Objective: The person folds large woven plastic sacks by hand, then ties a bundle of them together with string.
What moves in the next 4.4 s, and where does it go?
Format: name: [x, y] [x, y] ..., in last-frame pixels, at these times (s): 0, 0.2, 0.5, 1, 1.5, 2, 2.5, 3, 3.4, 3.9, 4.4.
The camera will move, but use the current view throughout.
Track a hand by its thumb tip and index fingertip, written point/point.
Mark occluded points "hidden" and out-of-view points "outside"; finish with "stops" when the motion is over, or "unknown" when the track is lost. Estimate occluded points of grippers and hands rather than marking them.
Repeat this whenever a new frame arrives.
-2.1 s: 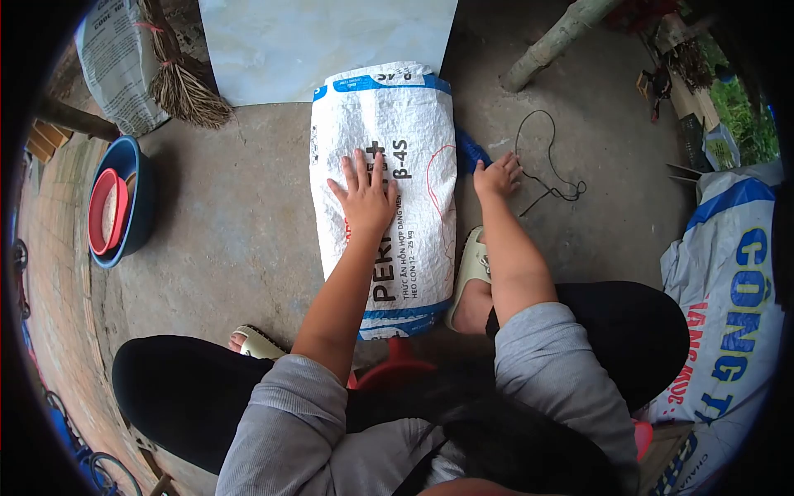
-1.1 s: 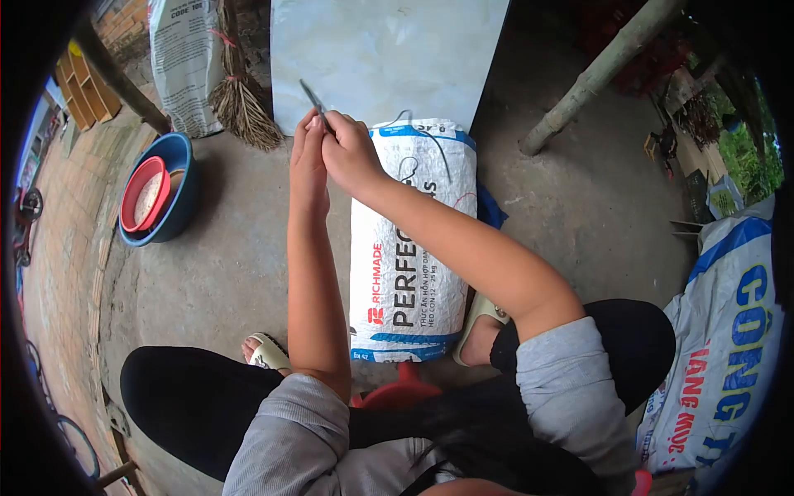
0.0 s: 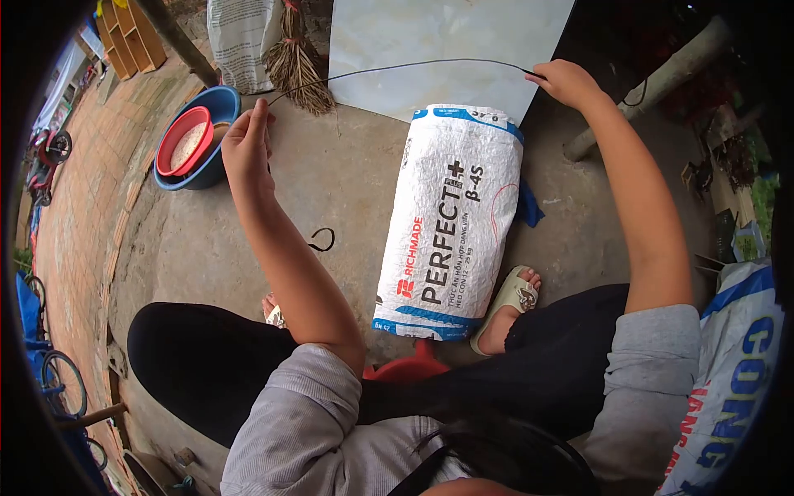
black string: [428, 61] [432, 56] [415, 101] [376, 84] [369, 100] [357, 135] [382, 157] [297, 209] [315, 197] [331, 206] [335, 225]
left hand: [262, 100]/[273, 119] [265, 114]/[272, 133] [400, 141]/[381, 91] [414, 156]/[408, 138] [382, 126]/[367, 137] [358, 142]/[355, 152] [417, 142]/[416, 136] [235, 146]/[243, 160] [336, 152]/[343, 158] [387, 185]/[395, 189] [393, 187]/[397, 194]
right hand: [529, 77]/[543, 80] [548, 99]/[564, 103] [448, 152]/[464, 150] [441, 165]/[455, 150] [454, 148]/[467, 141] [437, 128]/[440, 145] [411, 128]/[413, 134] [474, 188]/[478, 183] [499, 241]/[519, 228] [466, 218]/[504, 223] [531, 209]/[499, 215]

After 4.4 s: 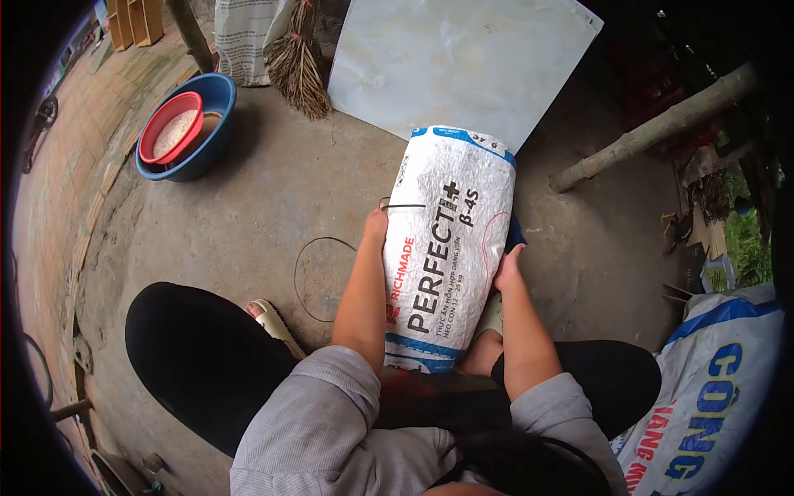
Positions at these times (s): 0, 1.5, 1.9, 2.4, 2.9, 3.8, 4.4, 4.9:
bundle of folded white woven sacks: [444, 246] [410, 252] stops
black string: [325, 239] [316, 227] [324, 195] [349, 204] [356, 167] [352, 168] [313, 241] [304, 270]
left hand: [386, 205]/[388, 213] [356, 217]/[363, 225] [320, 174]/[303, 167] [413, 187]/[402, 177] [337, 157]/[328, 175] [355, 166]/[355, 177] [326, 203]/[328, 211] [330, 219]/[334, 228]
right hand: [521, 240]/[487, 242] [454, 212]/[470, 216] [444, 191]/[461, 190] [411, 156]/[414, 155] [481, 162]/[476, 157] [425, 158]/[400, 152] [487, 222]/[476, 221] [474, 217]/[459, 215]

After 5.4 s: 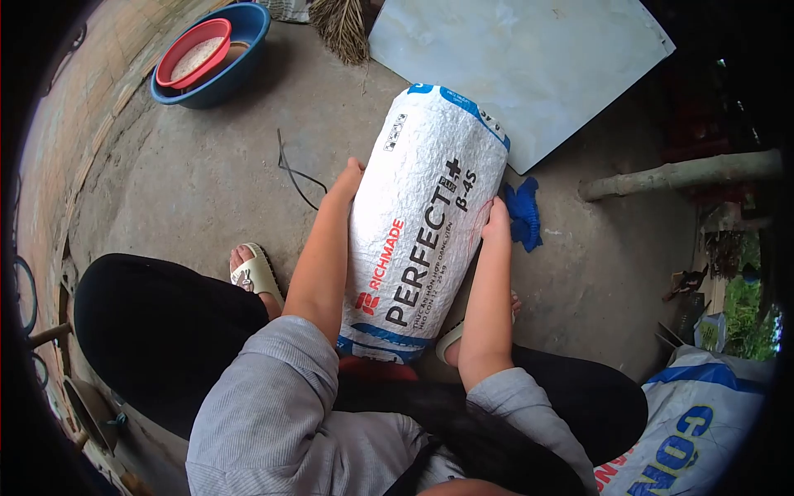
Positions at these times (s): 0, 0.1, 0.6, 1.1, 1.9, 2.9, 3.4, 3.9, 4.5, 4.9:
black string: [298, 180] [297, 171] [288, 202] [295, 189] [313, 157] [318, 210] [310, 208] [310, 222] [342, 244] [327, 243]
left hand: [372, 168]/[363, 172] [362, 173]/[349, 170] [345, 213]/[345, 206] [363, 185]/[360, 183] [305, 137]/[304, 131] [316, 195]/[313, 194] [330, 168]/[332, 172] [337, 195]/[338, 198] [392, 195]/[400, 196] [385, 199]/[391, 199]
right hand: [492, 191]/[476, 186] [491, 191]/[476, 186] [492, 187]/[476, 185] [495, 181]/[487, 185] [490, 177]/[481, 181] [486, 179]/[490, 185] [485, 178]/[490, 186] [485, 179]/[476, 187] [502, 176]/[483, 175] [478, 195]/[460, 195]

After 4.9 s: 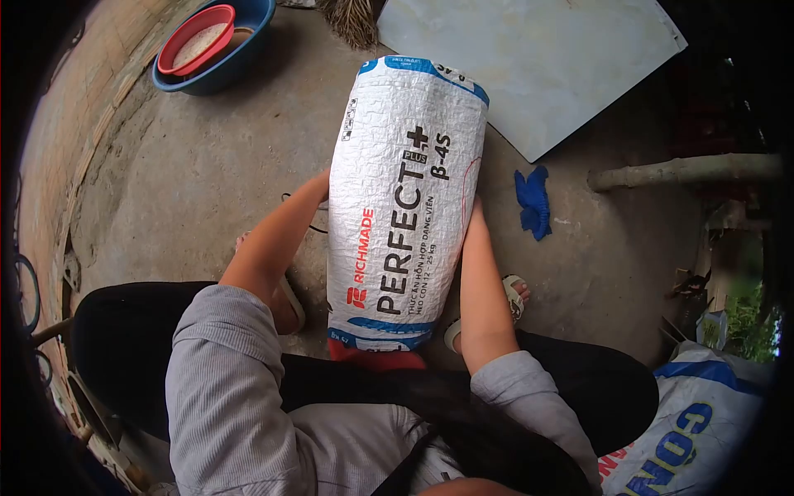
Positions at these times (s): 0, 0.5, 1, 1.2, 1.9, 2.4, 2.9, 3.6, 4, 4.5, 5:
bundle of folded white woven sacks: [403, 202] [393, 203] [349, 195] [343, 194] [363, 200] [360, 200] [357, 198] [377, 212] stops
black string: [315, 223] [294, 201] [372, 187] [412, 182] [308, 155] [471, 153] [375, 161] [300, 191] [284, 191] [269, 164] [244, 125]
left hand: [374, 178]/[381, 178] [266, 196]/[262, 195] [337, 112]/[316, 128] [332, 98]/[308, 92] [380, 146]/[356, 120] [364, 145]/[342, 122] [355, 148]/[347, 125] [313, 156]/[300, 148] [265, 203]/[259, 196] [282, 129]/[265, 145] [188, 100]/[173, 104]
right hand: [472, 176]/[455, 177] [461, 177]/[443, 180] [406, 153]/[407, 154] [367, 159]/[385, 151] [417, 158]/[409, 149] [460, 151]/[446, 158] [358, 153]/[361, 157] [406, 185]/[412, 191] [397, 196]/[401, 193] [403, 198]/[406, 193] [400, 191]/[404, 192]

